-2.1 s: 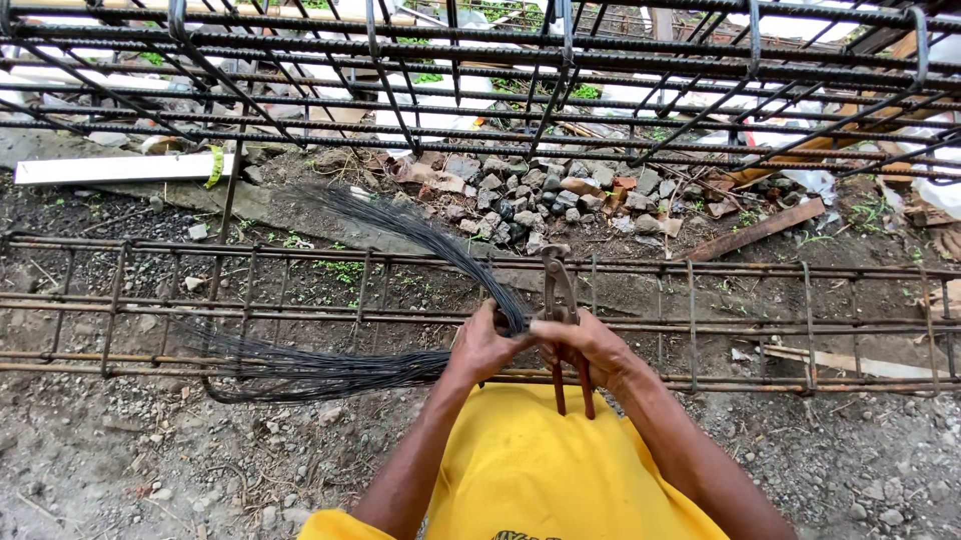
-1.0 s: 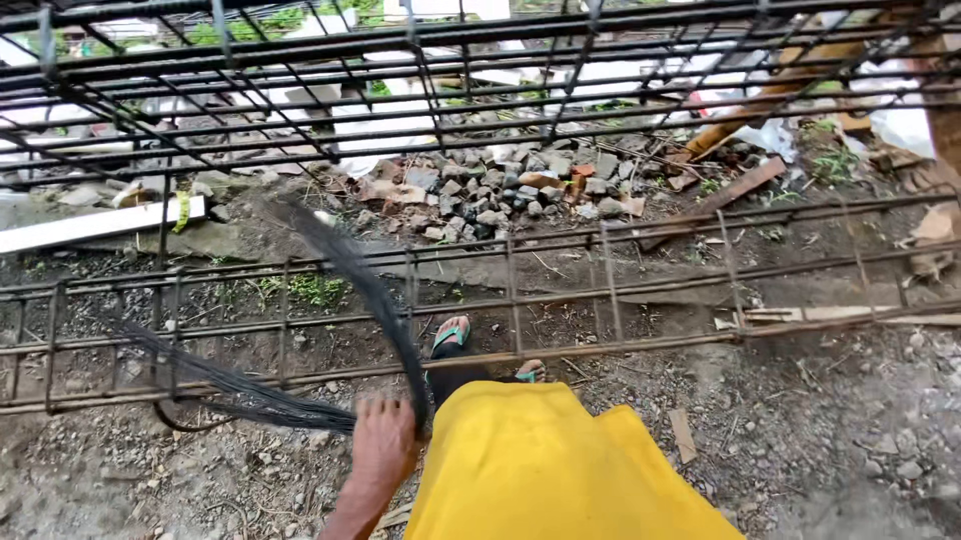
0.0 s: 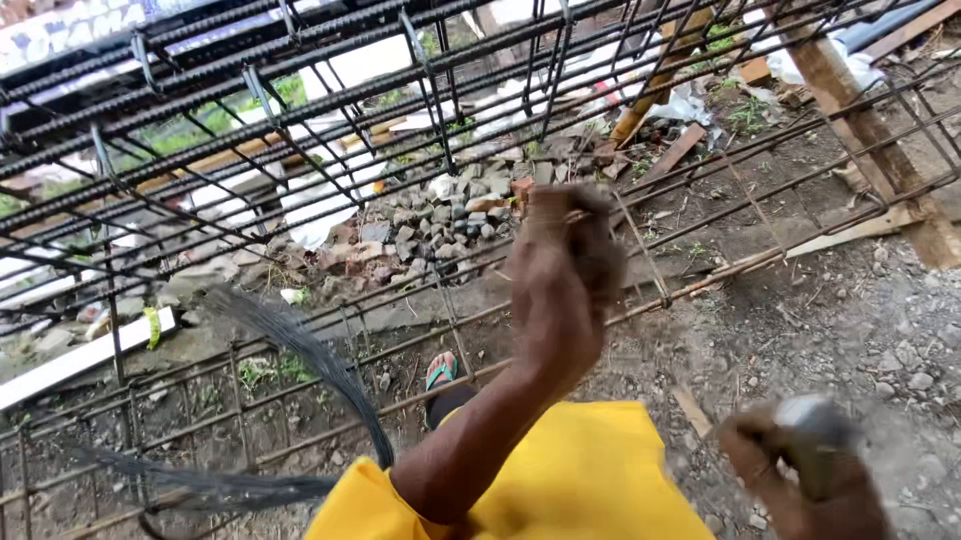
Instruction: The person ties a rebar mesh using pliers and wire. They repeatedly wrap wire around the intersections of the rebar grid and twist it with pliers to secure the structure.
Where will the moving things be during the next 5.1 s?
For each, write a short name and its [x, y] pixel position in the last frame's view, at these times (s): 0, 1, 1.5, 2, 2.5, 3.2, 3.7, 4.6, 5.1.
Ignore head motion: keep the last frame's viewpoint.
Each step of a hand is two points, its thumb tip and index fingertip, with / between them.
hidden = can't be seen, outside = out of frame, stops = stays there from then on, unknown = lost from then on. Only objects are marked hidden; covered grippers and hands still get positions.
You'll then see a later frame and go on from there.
metal pliers with red handles: [811, 442] [714, 381] [630, 358] [598, 388] [619, 390] [595, 356] [581, 347] [594, 372] [589, 368]
left hand: [546, 197]/[602, 213] [614, 332]/[620, 327] [604, 379]/[610, 385] [556, 321]/[527, 270] [558, 345]/[543, 319] [551, 337]/[551, 333] [546, 338]/[555, 340] [568, 337]/[549, 342] [562, 340]/[551, 351]
right hand: [725, 443]/[721, 438] [685, 375]/[681, 384] [608, 358]/[607, 367] [608, 383]/[587, 372] [601, 391]/[602, 392] [574, 364]/[572, 365] [564, 354]/[567, 356] [575, 356]/[566, 369] [570, 362]/[563, 370]

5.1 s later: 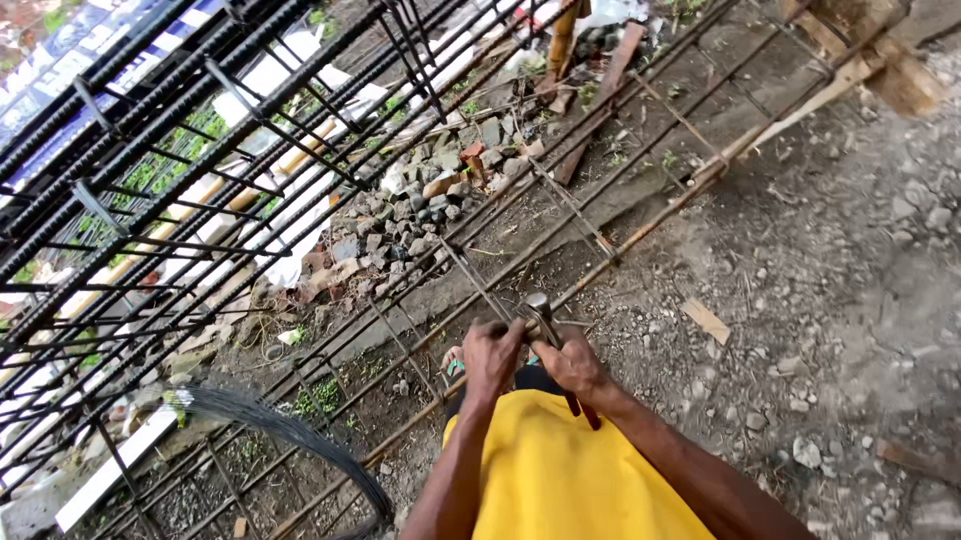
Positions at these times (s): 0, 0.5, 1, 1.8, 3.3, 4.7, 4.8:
metal pliers with red handles: [556, 348] [527, 350] [568, 352] [518, 389] [555, 393] [559, 417] [563, 419]
left hand: [523, 327]/[518, 338] [512, 332]/[521, 332] [526, 339]/[521, 348] [527, 334]/[519, 348] [555, 334]/[550, 361] [575, 375]/[560, 390] [585, 371]/[566, 383]
right hand: [534, 349]/[531, 357] [520, 363]/[522, 350] [535, 359]/[545, 364] [516, 373]/[527, 365] [555, 432]/[557, 397] [547, 468]/[576, 473] [556, 463]/[582, 470]

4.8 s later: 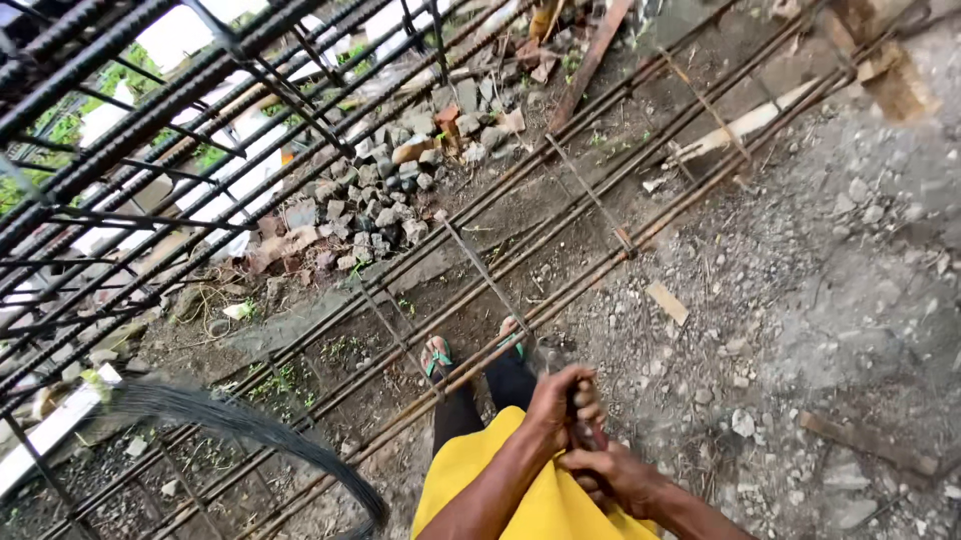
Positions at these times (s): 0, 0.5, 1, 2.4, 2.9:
metal pliers with red handles: [572, 413] [607, 353] [643, 348] [551, 348] [597, 345]
left hand: [599, 365]/[578, 377] [590, 328]/[601, 325] [548, 345]/[576, 341] [426, 308]/[443, 307] [439, 284]/[457, 283]
right hand: [561, 456]/[588, 463] [595, 388]/[598, 412] [612, 383]/[596, 400] [519, 351]/[523, 364] [573, 352]/[573, 330]

